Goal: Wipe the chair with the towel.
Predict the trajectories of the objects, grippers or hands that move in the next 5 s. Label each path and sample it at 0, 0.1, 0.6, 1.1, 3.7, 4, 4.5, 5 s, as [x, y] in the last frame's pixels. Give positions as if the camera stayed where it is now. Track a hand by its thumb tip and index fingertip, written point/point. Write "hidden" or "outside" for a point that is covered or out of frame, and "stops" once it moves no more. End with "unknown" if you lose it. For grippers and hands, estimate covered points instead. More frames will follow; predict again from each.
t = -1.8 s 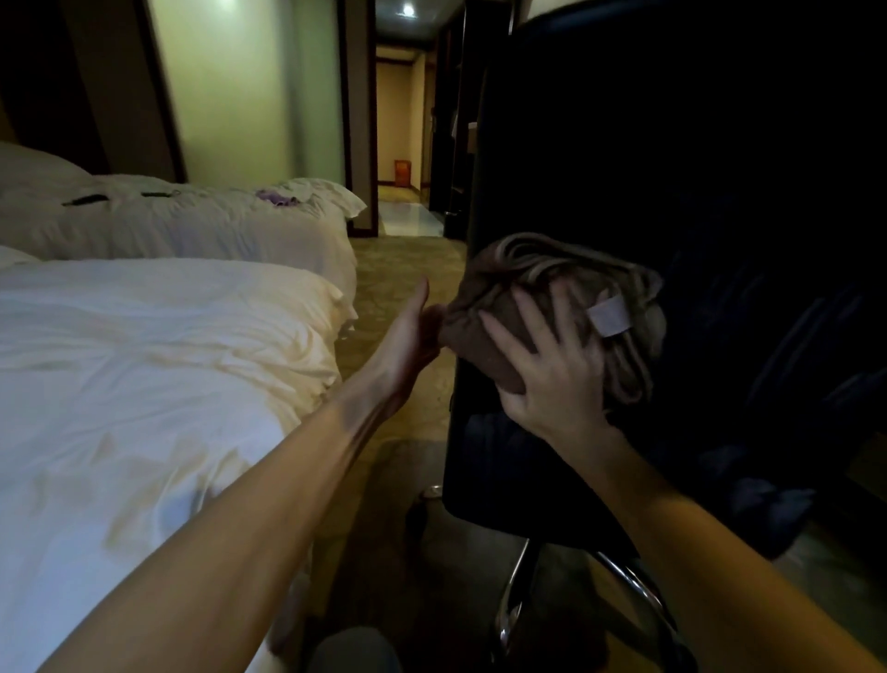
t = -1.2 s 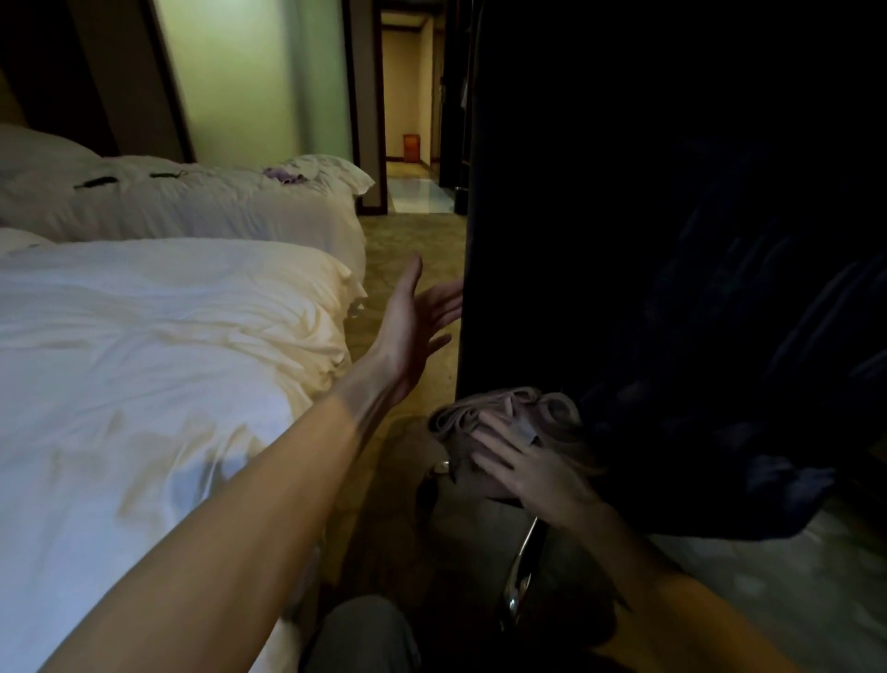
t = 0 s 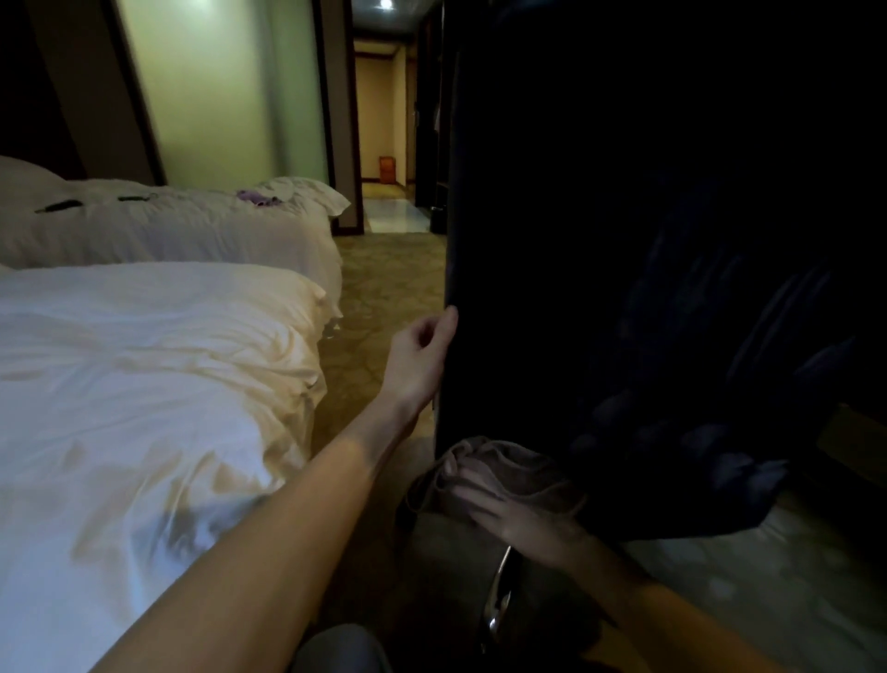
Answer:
brown towel: [502, 476] [522, 440] [634, 102] [518, 412] [564, 457] [640, 265] [628, 217] [586, 420]
black swivel office chair: [638, 326] [656, 319] [691, 317] [676, 281] [647, 294] [694, 337] [705, 295] [699, 275]
left hand: [448, 311]/[463, 327] [448, 309]/[462, 321] [418, 285]/[419, 291] [424, 271]/[409, 275] [427, 295]/[402, 312] [464, 273]/[449, 275] [478, 225]/[451, 210] [499, 272]/[458, 214]
right hand: [477, 509]/[443, 506] [498, 481]/[465, 471] [600, 213]/[570, 130] [527, 469]/[498, 433] [542, 465]/[514, 457] [591, 318]/[561, 276] [598, 233]/[588, 165] [590, 461]/[549, 414]

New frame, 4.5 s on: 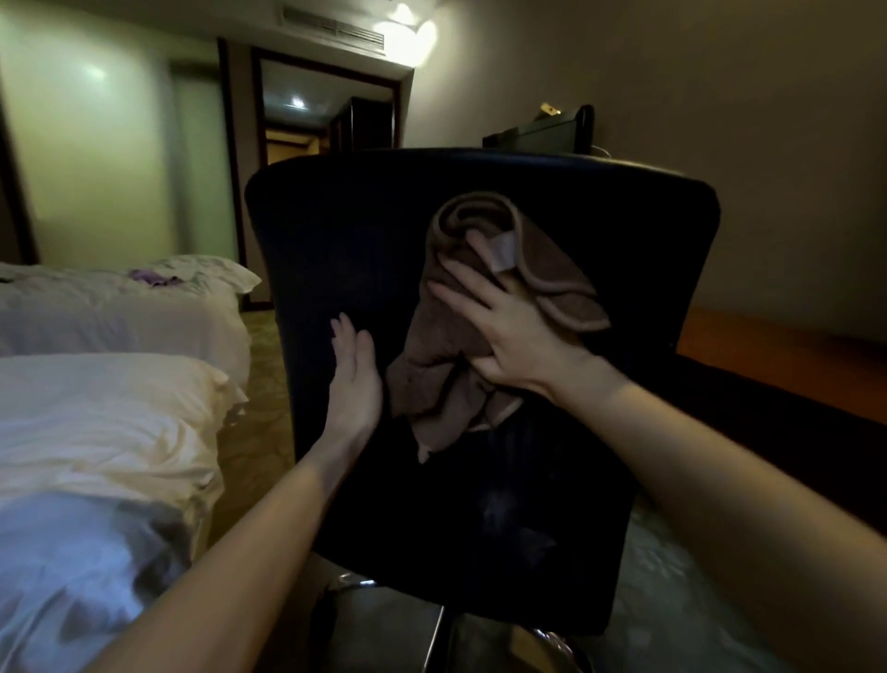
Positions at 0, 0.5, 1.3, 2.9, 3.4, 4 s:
brown towel: [482, 319] [479, 494] [477, 476] [485, 562] [596, 237] [551, 526]
black swivel office chair: [478, 416] [474, 399] [468, 387] [463, 401] [442, 417] [447, 406]
left hand: [361, 326]/[339, 311] [385, 364]/[345, 314] [369, 391]/[343, 349] [394, 489]/[381, 415] [411, 386]/[388, 341] [423, 401]/[383, 341]
right hand: [461, 331]/[446, 279] [485, 534]/[446, 492] [464, 499]/[439, 445] [462, 566]/[452, 540] [572, 270]/[542, 209] [550, 555]/[509, 491]

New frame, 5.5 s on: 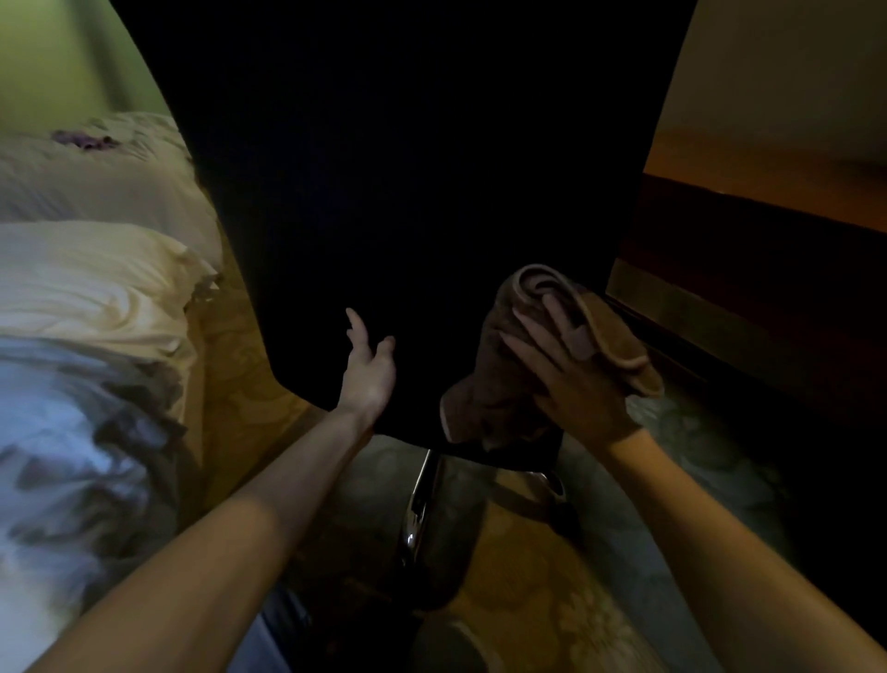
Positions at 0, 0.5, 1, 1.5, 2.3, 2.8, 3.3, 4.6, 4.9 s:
brown towel: [543, 361] [479, 466] [564, 335] [398, 361] [467, 306] [586, 141] [716, 147] [678, 116] [654, 155]
black swivel office chair: [423, 250] [430, 232] [465, 216] [510, 232] [511, 279] [515, 329] [526, 315] [538, 293] [535, 294]
left hand: [384, 334]/[347, 306] [319, 336]/[338, 329] [206, 261]/[238, 272] [274, 277]/[333, 294] [381, 298]/[447, 312] [477, 287]/[535, 340] [447, 262]/[496, 305] [404, 325]/[399, 329] [340, 368]/[322, 385]
right hand: [538, 378]/[508, 329] [467, 449]/[452, 424] [554, 364]/[541, 294] [410, 394]/[357, 337] [488, 334]/[483, 244] [582, 164]/[716, 2] [732, 182]/[844, 40] [674, 123]/[739, 26] [644, 161]/[693, 87]

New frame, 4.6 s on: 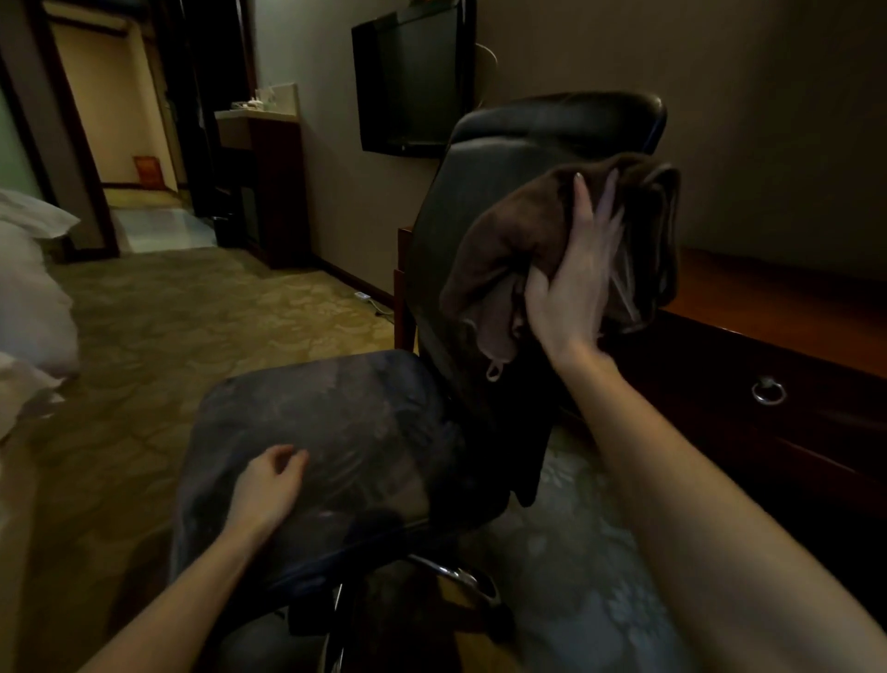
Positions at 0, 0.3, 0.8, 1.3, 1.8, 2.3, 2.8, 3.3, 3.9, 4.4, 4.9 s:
brown towel: [547, 250] [533, 274] [502, 357] [501, 420] [462, 428] [459, 453] [451, 503] [461, 529] [477, 572] outside outside
black swivel office chair: [443, 395] [442, 391] [434, 397] [426, 395] [412, 402] [395, 412] [396, 441] [398, 471] [406, 465] [408, 481] [401, 501]
left hand: [297, 454]/[291, 456] [218, 512]/[194, 535] [234, 514]/[185, 518] [245, 519]/[194, 526] [221, 521]/[248, 542] [194, 561]/[264, 564] [39, 635]/[122, 656] [191, 607]/[178, 591] [125, 619]/[101, 648] [155, 609]/[120, 607] outside
right hand: [545, 256]/[586, 181] [525, 279]/[556, 217] [496, 386]/[516, 324] [520, 414]/[519, 374] [484, 428]/[484, 377] [472, 446]/[474, 435] [476, 488]/[476, 471] [487, 542]/[504, 491] [499, 605]/[523, 549] outside [461, 655]/[432, 656]

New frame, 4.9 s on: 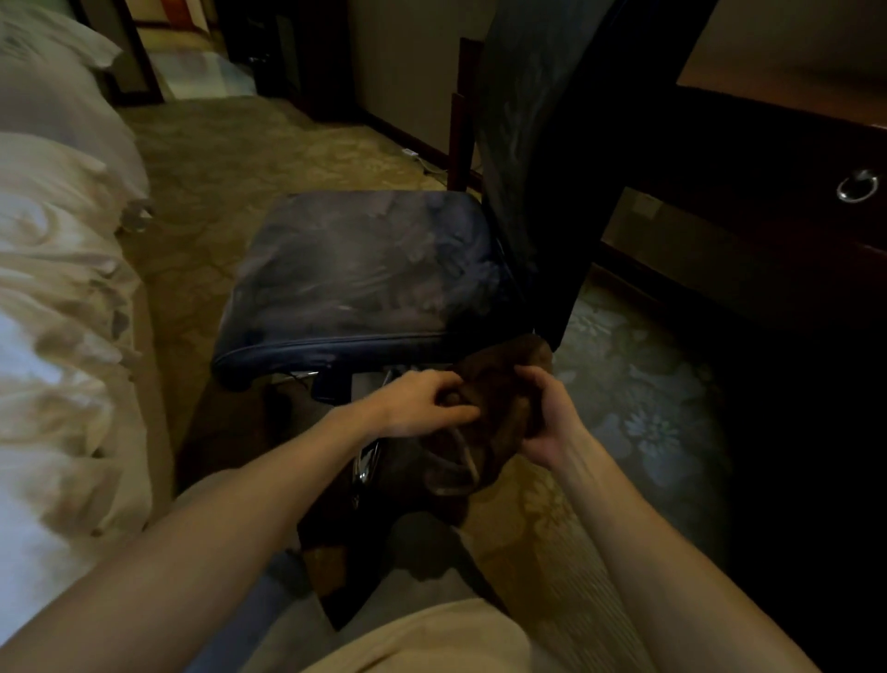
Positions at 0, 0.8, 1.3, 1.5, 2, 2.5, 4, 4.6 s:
brown towel: [492, 409] [538, 323] [381, 347] [393, 368] [523, 344] [350, 357] [310, 407] [482, 286]
black swivel office chair: [464, 264] [461, 260] [447, 256] [450, 256] [456, 253] [444, 255] [427, 252] [440, 242]
left hand: [475, 410]/[473, 405] [222, 352]/[231, 372] [235, 361]/[247, 381] [236, 358]/[242, 385] [234, 351]/[244, 375] [269, 372]/[275, 393] [227, 357]/[288, 404] [185, 348]/[255, 380]
right hand: [507, 379]/[482, 384] [498, 348]/[536, 324] [340, 377]/[371, 345] [392, 383]/[394, 354] [508, 357]/[524, 341] [319, 396]/[339, 354] [329, 397]/[329, 364] [495, 289]/[491, 265]

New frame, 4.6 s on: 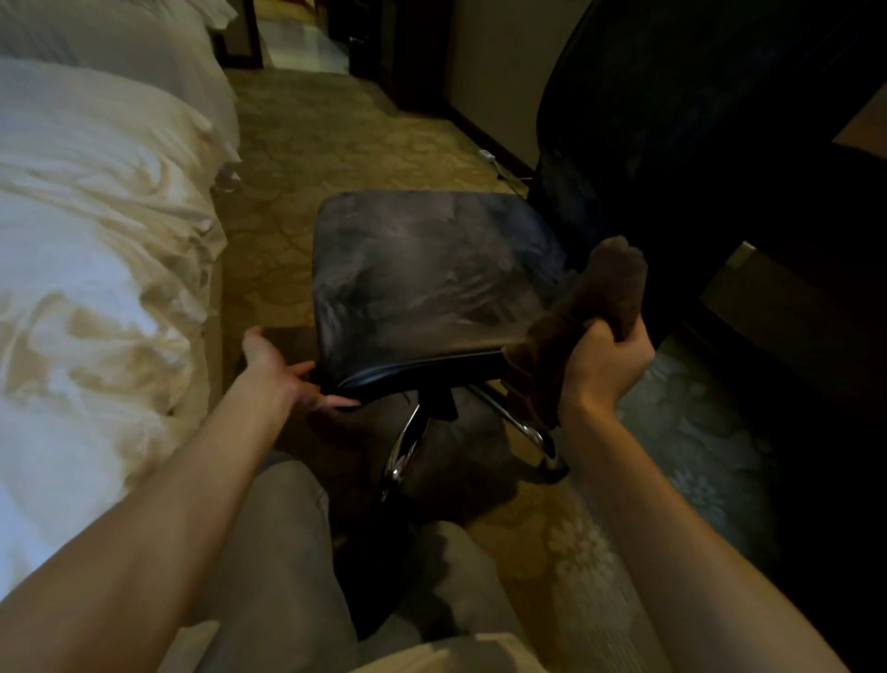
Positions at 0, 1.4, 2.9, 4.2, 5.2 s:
brown towel: [579, 322] [543, 356] [560, 332] outside outside
black swivel office chair: [534, 264] [550, 256] [565, 240] [616, 111] [561, 91]
left hand: [267, 322]/[322, 364] [365, 316]/[420, 340] [447, 300]/[452, 323] outside outside
right hand: [593, 328]/[595, 302] [575, 339]/[586, 299] [601, 303]/[604, 286] outside outside

